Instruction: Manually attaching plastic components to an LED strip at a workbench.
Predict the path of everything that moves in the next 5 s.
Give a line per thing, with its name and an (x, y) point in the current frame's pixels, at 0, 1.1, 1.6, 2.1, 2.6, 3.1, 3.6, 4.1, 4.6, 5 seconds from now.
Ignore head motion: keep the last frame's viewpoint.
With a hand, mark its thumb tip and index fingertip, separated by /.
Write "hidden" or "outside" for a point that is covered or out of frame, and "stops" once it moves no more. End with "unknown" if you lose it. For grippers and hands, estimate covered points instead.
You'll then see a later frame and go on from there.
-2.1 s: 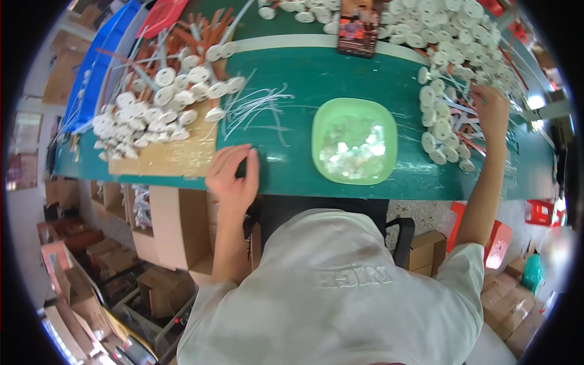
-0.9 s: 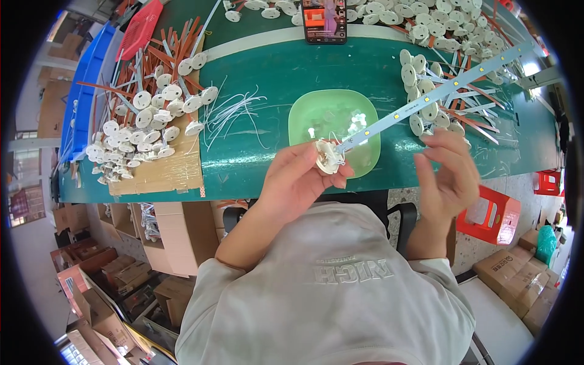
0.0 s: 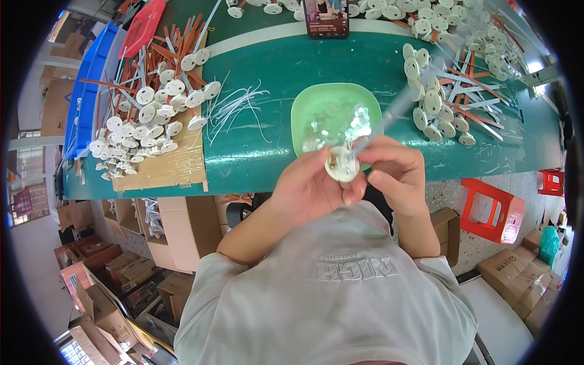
LED strip with round white base: (397, 108) (416, 111) (246, 83) (298, 97) (295, 100) (292, 97) (244, 95) (243, 88) (245, 84) (272, 83)
left hand: (314, 144)/(358, 152) (316, 143)/(349, 138) (290, 156)/(314, 116) (346, 203)/(357, 162) (346, 196)/(355, 178) (325, 196)/(338, 161) (313, 172)/(319, 140) (324, 174)/(326, 139) (309, 130)/(311, 74) (264, 122)/(314, 68)
right hand: (368, 180)/(361, 155) (404, 157)/(407, 153) (496, 192)/(495, 193) (354, 182)/(355, 168) (356, 177)/(350, 166) (338, 177)/(336, 165) (337, 149)/(333, 127) (343, 138)/(341, 131) (331, 145)/(332, 135) (343, 138)/(344, 128)

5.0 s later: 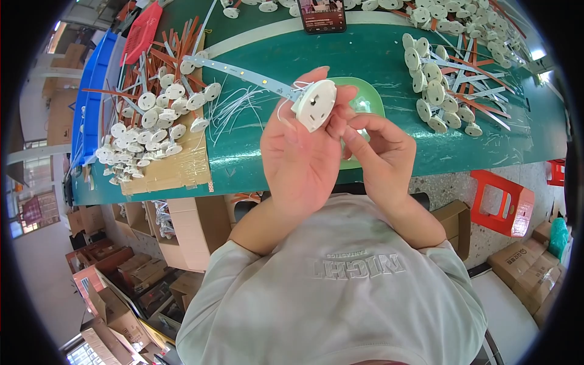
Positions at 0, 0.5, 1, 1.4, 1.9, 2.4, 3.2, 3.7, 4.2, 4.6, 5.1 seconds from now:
LED strip with round white base: (265, 82) (270, 81) (277, 86) (248, 106) (236, 141) (242, 153) hidden hidden hidden hidden hidden
small clear plastic tab: hidden (351, 143) (352, 142) (377, 153) hidden hidden hidden hidden hidden hidden hidden
left hand: (257, 122)/(307, 64) (231, 131)/(314, 70) (237, 148)/(325, 82) (293, 172)/(321, 96) (321, 188)/(313, 113) (326, 192)/(324, 132) (147, 83)/(131, 83) (162, 74)/(147, 78) (233, 124)/(225, 108) (264, 137)/(264, 130) (306, 150)/(307, 149)
right hand: (343, 134)/(344, 123) (351, 146)/(360, 137) (354, 156)/(358, 150) (389, 147)/(389, 144) (348, 163)/(345, 160) (345, 169)/(342, 167) (453, 130)/(458, 125) (445, 117)/(449, 110) (450, 85)/(453, 79) (421, 43)/(431, 44) (445, 25)/(449, 25)

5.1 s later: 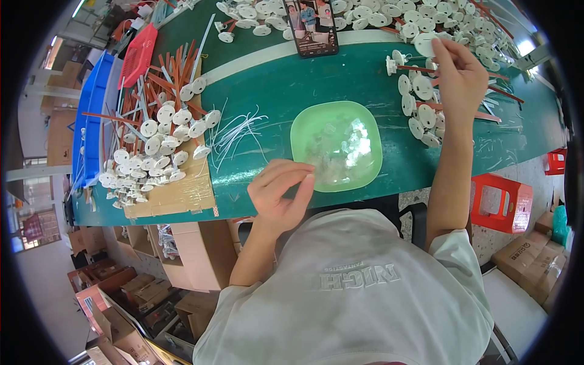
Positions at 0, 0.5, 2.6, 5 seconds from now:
LED strip with round white base: (436, 47) (377, 107) (210, 125) (205, 130)
left hand: (306, 174)/(307, 173) (307, 176)/(330, 156) (260, 180)/(265, 147) (289, 201)/(281, 169)
right hand: (434, 40)/(437, 39) (347, 136)/(346, 122) unknown

